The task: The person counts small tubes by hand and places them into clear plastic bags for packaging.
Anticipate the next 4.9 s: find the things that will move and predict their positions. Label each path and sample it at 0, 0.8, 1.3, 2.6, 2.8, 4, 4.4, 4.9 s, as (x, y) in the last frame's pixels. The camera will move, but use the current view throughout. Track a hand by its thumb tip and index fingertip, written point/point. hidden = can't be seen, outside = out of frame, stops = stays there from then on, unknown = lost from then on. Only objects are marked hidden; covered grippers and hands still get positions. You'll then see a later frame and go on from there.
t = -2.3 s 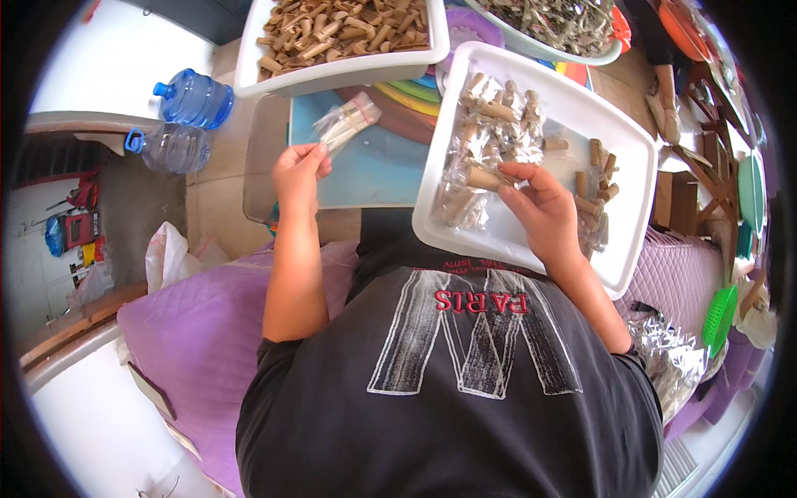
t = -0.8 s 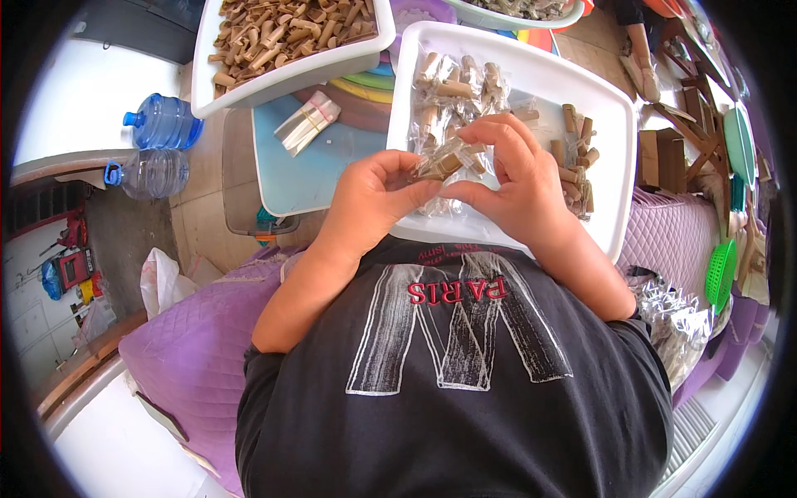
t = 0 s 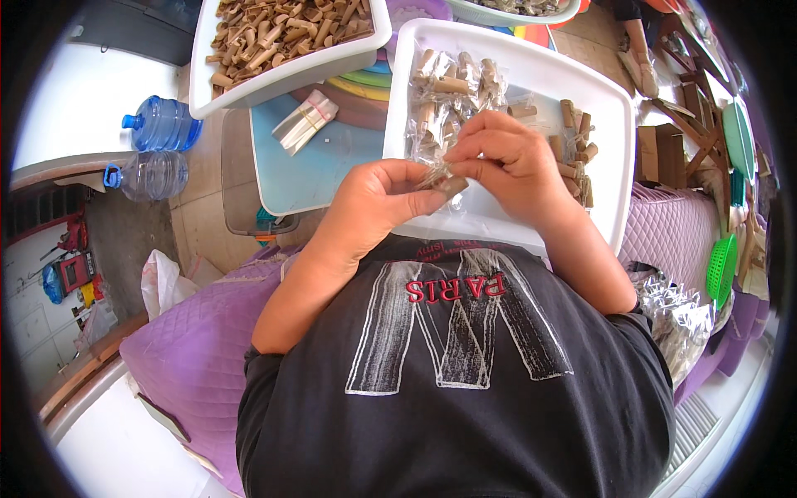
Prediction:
brown cardboard tube: (448, 184) (426, 183) (431, 183) (452, 167) (523, 38) hidden hidden hidden
brown cardboard tube: hidden hidden hidden hidden hidden (503, 145) (488, 132) (471, 170)
small clear plastic bag: (441, 174) (428, 175) (435, 177) (451, 162) (523, 38) hidden hidden hidden
small clear plastic bag: hidden hidden hidden hidden hidden (463, 160) (468, 190) (433, 177)
left hand: (442, 202)/(442, 182) (413, 156)/(422, 149) (425, 161)/(431, 152) (389, 151)/(382, 131) (373, 151)/(372, 134) (443, 160)/(447, 137) (449, 176)/(456, 166) (414, 140)/(417, 142)
right hand: (464, 164)/(458, 156) (456, 148)/(453, 135) (480, 101)/(474, 106) (458, 136)/(460, 150) (530, 47)/(513, 43) (517, 123)/(488, 119) (501, 117)/(478, 105) (464, 196)/(471, 131)

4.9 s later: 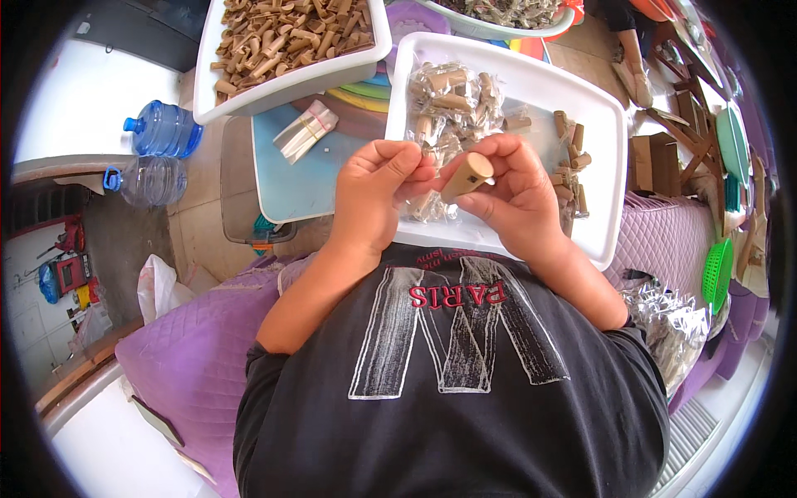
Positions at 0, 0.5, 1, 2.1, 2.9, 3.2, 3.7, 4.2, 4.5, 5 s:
brown cardboard tube: (466, 177) (444, 167) (473, 149) (455, 147) (426, 168) (420, 185) (421, 190) (420, 191) (426, 192) (421, 199)
small clear plastic bag: (430, 184) (442, 173) hidden hidden hidden hidden hidden hidden hidden hidden
small clear plastic bag: hidden hidden hidden (339, 164) (406, 186) (419, 184) (422, 183) (422, 182) (428, 189) (425, 194)
left hand: (411, 149)/(414, 151) (437, 184)/(433, 151) (328, 126)/(306, 117) (321, 157)/(322, 157) (401, 190)/(394, 174) (423, 198)/(423, 181) (423, 179)/(429, 165) (415, 164)/(426, 154) (421, 177)/(429, 167) (417, 174)/(424, 164)
right hand: (459, 202)/(466, 139) (462, 173)/(454, 151) (478, 164)/(473, 139) (468, 161)/(463, 138) (444, 173)/(444, 150) (439, 188)/(433, 163) (446, 172)/(441, 159) (440, 158)/(438, 139) (431, 157)/(431, 150) (431, 157)/(433, 146)

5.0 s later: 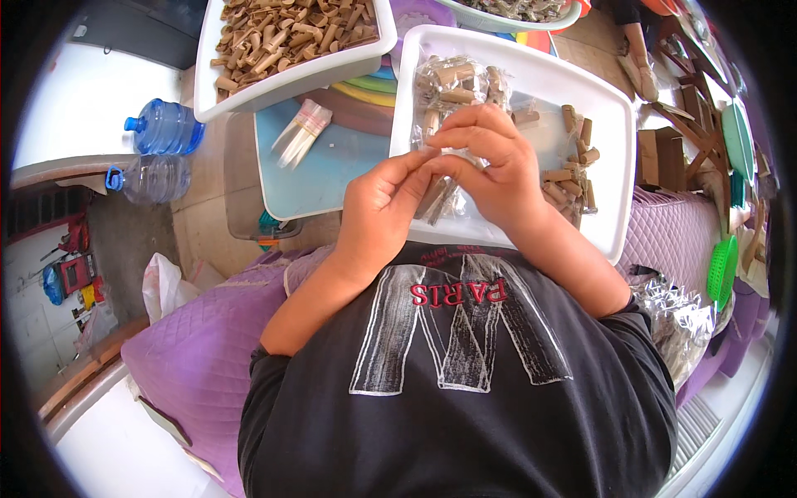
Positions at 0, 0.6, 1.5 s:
left hand: (426, 171)/(434, 160) (414, 164)/(423, 153) (402, 166)/(412, 165)
right hand: (442, 154)/(443, 143) (547, 79)/(530, 77) (470, 154)/(463, 158)

